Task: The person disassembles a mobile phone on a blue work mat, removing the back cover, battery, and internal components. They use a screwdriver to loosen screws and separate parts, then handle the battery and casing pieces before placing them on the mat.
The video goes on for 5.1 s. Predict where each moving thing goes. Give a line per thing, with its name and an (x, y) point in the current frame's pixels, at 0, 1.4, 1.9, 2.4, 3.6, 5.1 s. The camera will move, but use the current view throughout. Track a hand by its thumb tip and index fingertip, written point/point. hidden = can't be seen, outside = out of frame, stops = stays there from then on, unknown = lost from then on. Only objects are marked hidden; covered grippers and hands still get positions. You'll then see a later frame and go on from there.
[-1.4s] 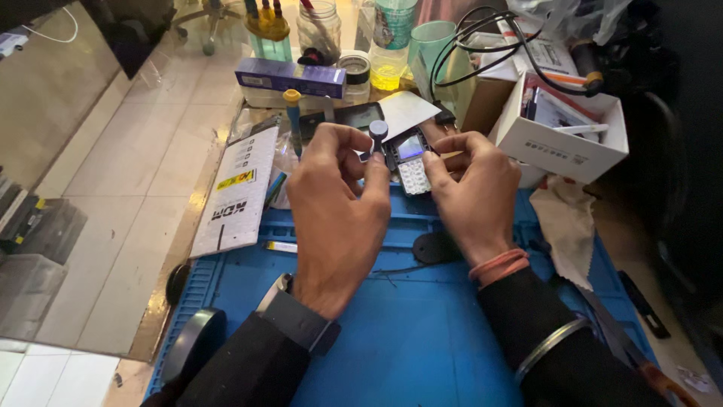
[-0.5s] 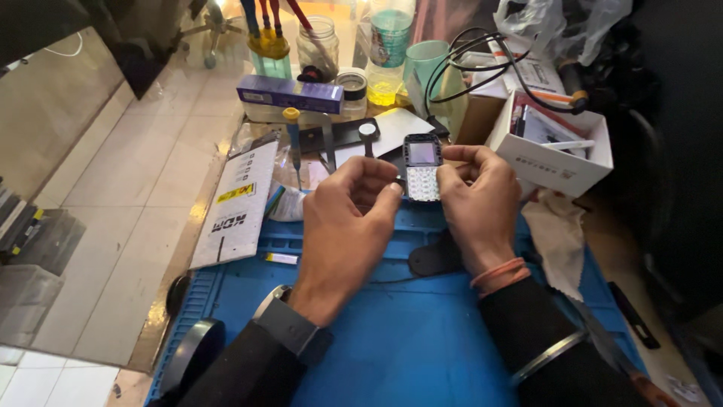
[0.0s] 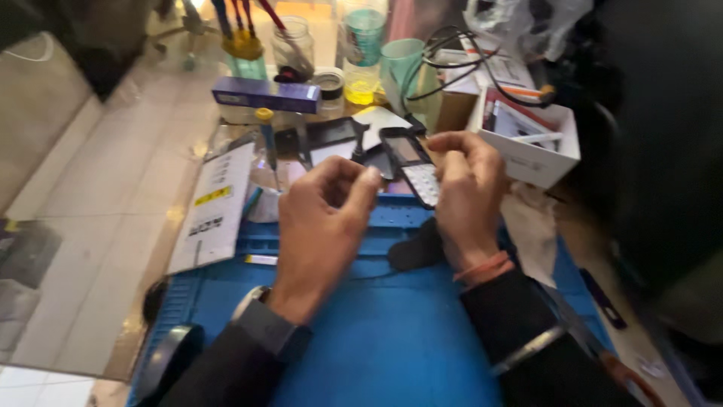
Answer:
phone front casing with white keypad: (413, 166) (359, 208) (350, 203) (360, 214) (356, 208) (350, 195)
black phone back cover: (378, 165) (378, 165) (378, 165) (378, 165) (394, 165) (396, 186)
left hand: (374, 171)/(373, 188) (342, 169)/(363, 185) (340, 162)/(356, 176) (363, 174)/(356, 164) (350, 171)/(337, 155) (379, 168)/(338, 145)
right hand: (451, 154)/(431, 146) (380, 195)/(381, 164) (394, 179)/(392, 166) (391, 183)/(394, 173) (418, 172)/(419, 162) (386, 190)/(403, 157)

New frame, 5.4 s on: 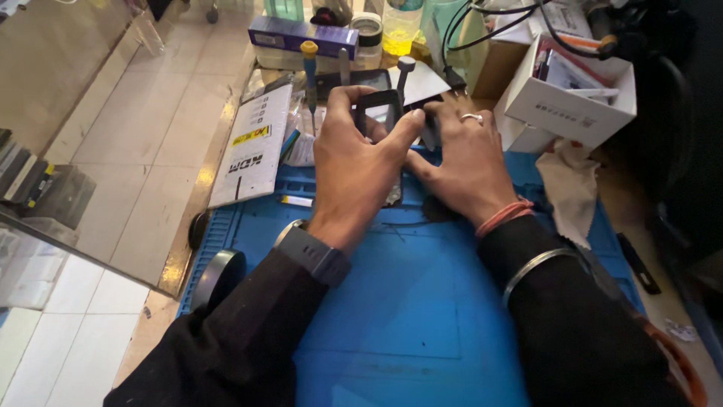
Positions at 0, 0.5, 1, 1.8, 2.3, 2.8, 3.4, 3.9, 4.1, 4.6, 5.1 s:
phone front casing with white keypad: (381, 145) (381, 140) (383, 143) (382, 141) (385, 141) (382, 137) (387, 145) (400, 148) (399, 154) (380, 222) (376, 243)
black phone back cover: (429, 130) (428, 131) (429, 130) (428, 128) (423, 126) (426, 121) (452, 113) (456, 203) (448, 235) (451, 246) (451, 246)
left hand: (419, 115)/(372, 94) (415, 114)/(371, 93) (414, 112)/(372, 93) (415, 108)/(373, 90) (414, 111)/(371, 94) (414, 106)/(371, 89) (416, 120)/(377, 109) (382, 107)/(390, 107) (390, 107)/(395, 108) (415, 152)/(404, 166) (417, 178)/(404, 176)
right hand: (406, 152)/(431, 108) (397, 146)/(428, 104) (401, 143)/(427, 105) (403, 151)/(420, 96) (399, 148)/(413, 93) (406, 130)/(419, 94) (430, 128)/(450, 91) (434, 180)/(418, 161) (422, 202)/(422, 190) (439, 172)/(438, 175) (440, 151)/(441, 147)

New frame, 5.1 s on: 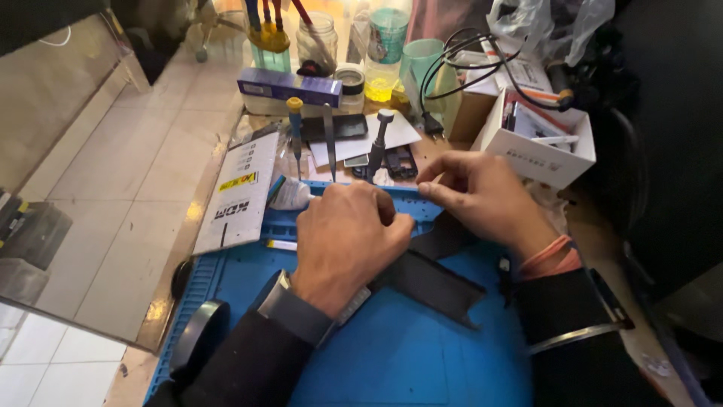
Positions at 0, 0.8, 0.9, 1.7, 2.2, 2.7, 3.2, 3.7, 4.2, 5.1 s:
left hand: (400, 219)/(388, 216) (404, 202)/(389, 209) (404, 201)/(389, 207) (398, 171)/(389, 161) (377, 170)/(372, 120) (316, 115)/(349, 111) (320, 126)/(314, 117) (333, 142)/(277, 101) (335, 133)/(321, 114) (316, 144)/(320, 150)
right hand: (421, 191)/(422, 187) (426, 178)/(428, 172) (428, 178)/(430, 172) (427, 165)/(427, 156) (397, 186)/(394, 161) (462, 131)/(436, 153) (535, 108)/(496, 119) (398, 200)/(390, 171) (400, 198)/(404, 182) (404, 189)/(411, 172)

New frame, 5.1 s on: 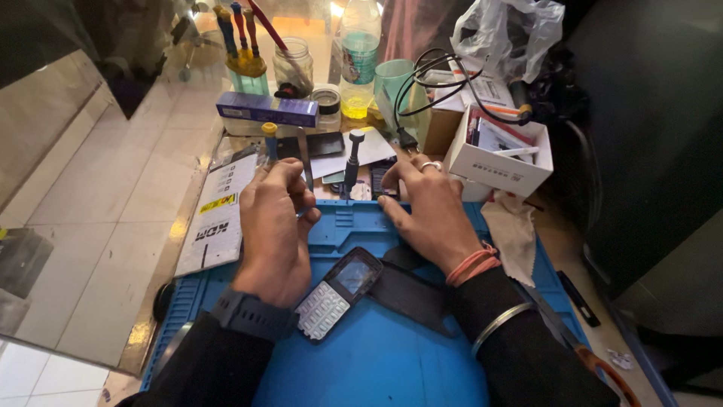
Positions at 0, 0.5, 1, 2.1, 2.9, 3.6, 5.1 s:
black phone inner frame with speaker: (367, 181) (367, 181) (367, 181) (367, 181) (367, 181) (375, 177) (404, 183)
left hand: (294, 163)/(298, 169) (312, 167)/(322, 159) (324, 165)/(329, 162) (335, 173)/(329, 162) (333, 164)/(329, 156) (332, 163)/(328, 155) (330, 171)/(330, 160)
right hand: (382, 202)/(388, 185) (384, 197)/(387, 165) (386, 195)/(393, 180) (380, 204)/(380, 180) (378, 191)/(390, 158) (372, 176)/(400, 169) (402, 184)/(420, 154)

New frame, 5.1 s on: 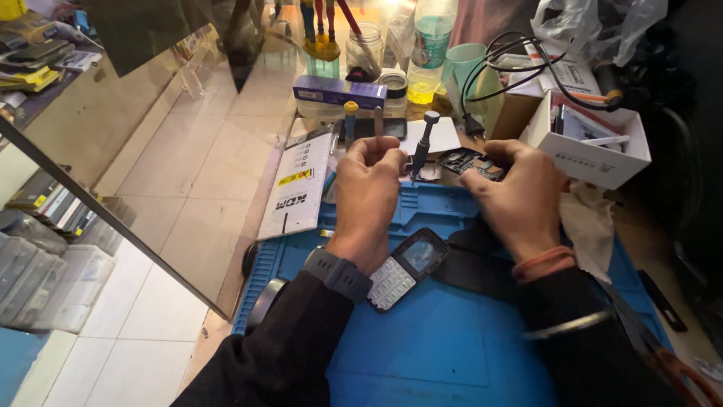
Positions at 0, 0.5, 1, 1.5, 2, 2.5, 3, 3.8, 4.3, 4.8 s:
black phone inner frame with speaker: (474, 167) (459, 185) (466, 183) (449, 199) (419, 253) (422, 260) stops
left hand: (398, 153)/(396, 143) (400, 161)/(396, 149) (385, 141)/(399, 147) (410, 179)/(415, 174) (401, 218)/(400, 215) (405, 178)/(393, 184) (392, 163)/(383, 178) (393, 158)/(387, 172) stops
right hand: (467, 170)/(488, 141) (450, 192)/(450, 167) (462, 193)/(450, 161) (454, 193)/(439, 175) (449, 195)/(451, 187) (447, 188)/(452, 167) (447, 179)/(450, 165) (413, 165)/(392, 138) (402, 153)/(396, 122) (402, 149)/(397, 131)

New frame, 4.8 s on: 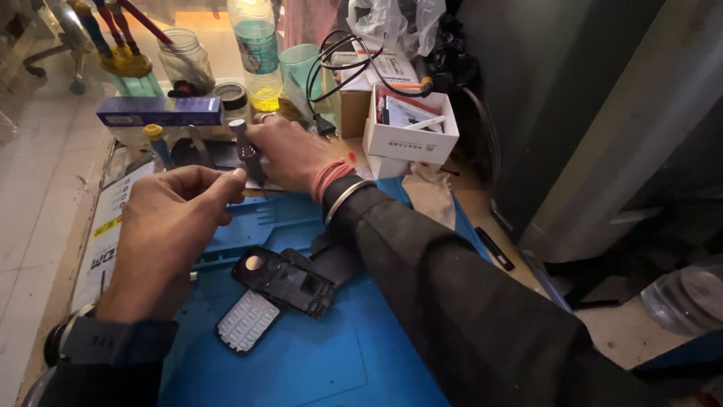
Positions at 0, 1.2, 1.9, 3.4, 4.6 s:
black mobile phone: (210, 154) (288, 226) (277, 274) (281, 290) (280, 289)
left hand: (240, 176)/(243, 191) (260, 173)/(269, 183) (301, 242)/(266, 259) (312, 258)/(264, 273) (312, 256)/(264, 272)
right hand: (260, 160)/(250, 142) (289, 247)/(311, 246) (311, 175)/(303, 161) (275, 133)/(277, 134) (291, 149)/(294, 130)

